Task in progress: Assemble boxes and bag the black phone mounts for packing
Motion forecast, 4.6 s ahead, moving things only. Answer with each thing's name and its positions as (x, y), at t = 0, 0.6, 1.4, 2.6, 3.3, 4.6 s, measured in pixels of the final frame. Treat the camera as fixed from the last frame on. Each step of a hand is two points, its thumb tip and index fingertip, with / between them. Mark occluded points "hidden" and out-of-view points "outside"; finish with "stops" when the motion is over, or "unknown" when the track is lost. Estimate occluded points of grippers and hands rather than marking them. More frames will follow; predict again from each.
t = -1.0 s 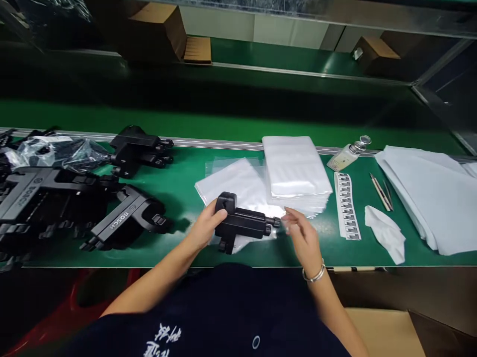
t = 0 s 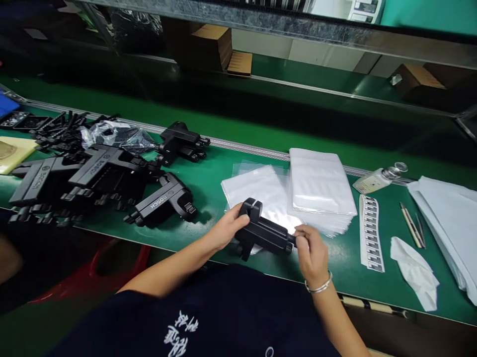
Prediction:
black phone mount: (262, 232) (264, 234) (264, 230) (268, 226) (275, 221) (266, 216)
left hand: (252, 215)/(254, 210) (247, 246)/(253, 221) (247, 234)/(249, 209) (256, 213)/(254, 206) (261, 214)/(259, 200) (252, 196)/(254, 196)
right hand: (295, 235)/(290, 232) (298, 244)/(300, 233) (302, 241)/(299, 233) (295, 234)/(291, 228) (304, 226)/(300, 231) (306, 228)/(291, 225)

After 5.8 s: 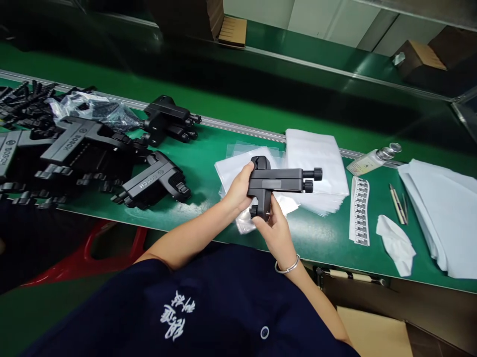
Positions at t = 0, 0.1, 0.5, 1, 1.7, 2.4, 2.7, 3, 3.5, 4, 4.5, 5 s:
black phone mount: (274, 182) (270, 176) (267, 177) (264, 174) (282, 205) (283, 217) (286, 216) (272, 209) (262, 206) (254, 205) (247, 195) (263, 198)
strip of barcode labels: (360, 210) (360, 210) (360, 210) (360, 210) (360, 210) (360, 210) (360, 210) (360, 210) (360, 210) (360, 210) (360, 229) (362, 241)
left hand: (252, 159)/(257, 167) (249, 158)/(254, 165) (247, 158)/(253, 166) (247, 158)/(255, 165) (275, 198)/(283, 173) (282, 198)/(290, 184) (259, 227)/(270, 186) (246, 207)/(259, 189) (250, 190)/(258, 202) (254, 186)/(258, 193) (250, 183)/(247, 175) (323, 248)/(326, 237)
right hand: (254, 218)/(267, 189) (253, 219)/(265, 190) (256, 212)/(257, 192) (262, 229)/(257, 211) (305, 208)/(302, 197) (303, 214)/(294, 201) (305, 233)/(330, 211) (306, 229)/(306, 203) (279, 220)/(286, 210) (325, 218)/(329, 203) (366, 262)/(371, 267) (371, 274)/(367, 272)

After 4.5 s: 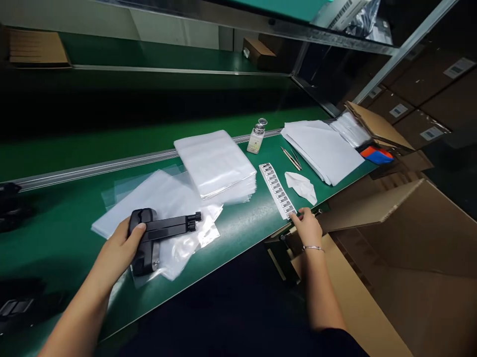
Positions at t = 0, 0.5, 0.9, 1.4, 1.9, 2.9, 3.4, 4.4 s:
black phone mount: (157, 233) (162, 229) (162, 229) (162, 229) (158, 229) (162, 245) (159, 246) (155, 247)
strip of barcode labels: (277, 190) (278, 200) (263, 197) stops
small barcode sticker: hidden hidden (274, 222) (284, 224) (263, 205) (158, 243) stops
left hand: (147, 220)/(145, 212) (243, 232)/(246, 219) (269, 223)/(270, 219) (270, 220)/(271, 215) (156, 224)/(164, 209) (166, 240)/(171, 221) unknown
right hand: (290, 212)/(296, 213) (291, 221)/(292, 220) (278, 224)/(276, 222) (288, 224)/(284, 223) (278, 207)/(270, 206) (186, 226)/(190, 235) stops

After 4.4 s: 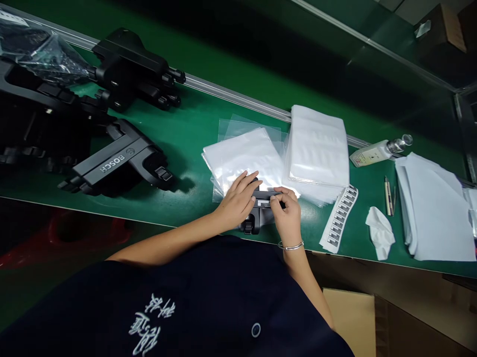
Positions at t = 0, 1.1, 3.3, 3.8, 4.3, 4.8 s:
black phone mount: (259, 204) (267, 202) (281, 209) (275, 207) (284, 211) (338, 216)
strip of barcode labels: (339, 218) (339, 218) (389, 242) (355, 221) stops
small barcode sticker: (264, 203) hidden (282, 213) (284, 213) (286, 213) (334, 217)
right hand: (273, 197)/(272, 206) (290, 206)/(284, 198) (346, 257)/(345, 237) (282, 221)/(284, 201) (285, 219)/(291, 202) (322, 224)/(328, 211)

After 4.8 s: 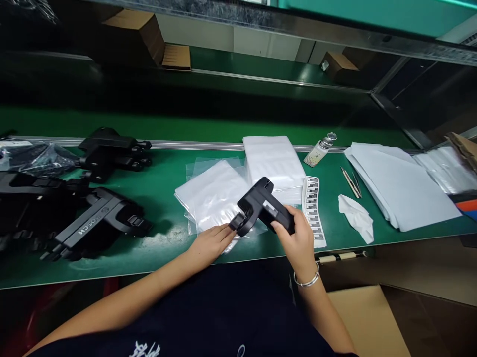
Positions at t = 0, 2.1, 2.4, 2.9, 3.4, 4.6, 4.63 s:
black phone mount: (264, 205) (289, 228) (243, 246) (255, 229) (204, 230) outside outside
small barcode sticker: (270, 208) hidden (253, 242) (260, 230) hidden hidden hidden
clear plastic bag: (220, 210) (237, 219) (240, 217) (222, 212) (231, 228) (388, 337) outside
left hand: (227, 240)/(237, 234) (215, 225)/(216, 230) (226, 220)/(225, 223) (230, 239)/(230, 248) (284, 300)/(282, 300) (308, 293)/(342, 270) (307, 286)/(339, 268)
right hand: (275, 219)/(281, 207) (300, 234)/(295, 216) (266, 247)/(266, 230) (268, 238)/(276, 226) (226, 234)/(223, 220) outside outside

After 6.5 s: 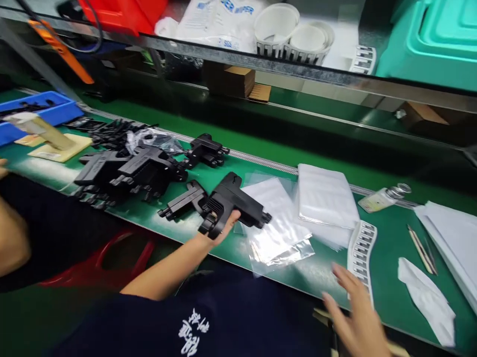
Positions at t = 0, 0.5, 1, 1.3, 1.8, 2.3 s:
black phone mount: (234, 202) (284, 245) (293, 248) (300, 256) (305, 255) (284, 248)
left hand: (239, 208)/(246, 198) (273, 233)/(276, 229) (285, 244)/(281, 230) (287, 244)/(290, 235) (279, 254)/(292, 241) (270, 258)/(269, 230)

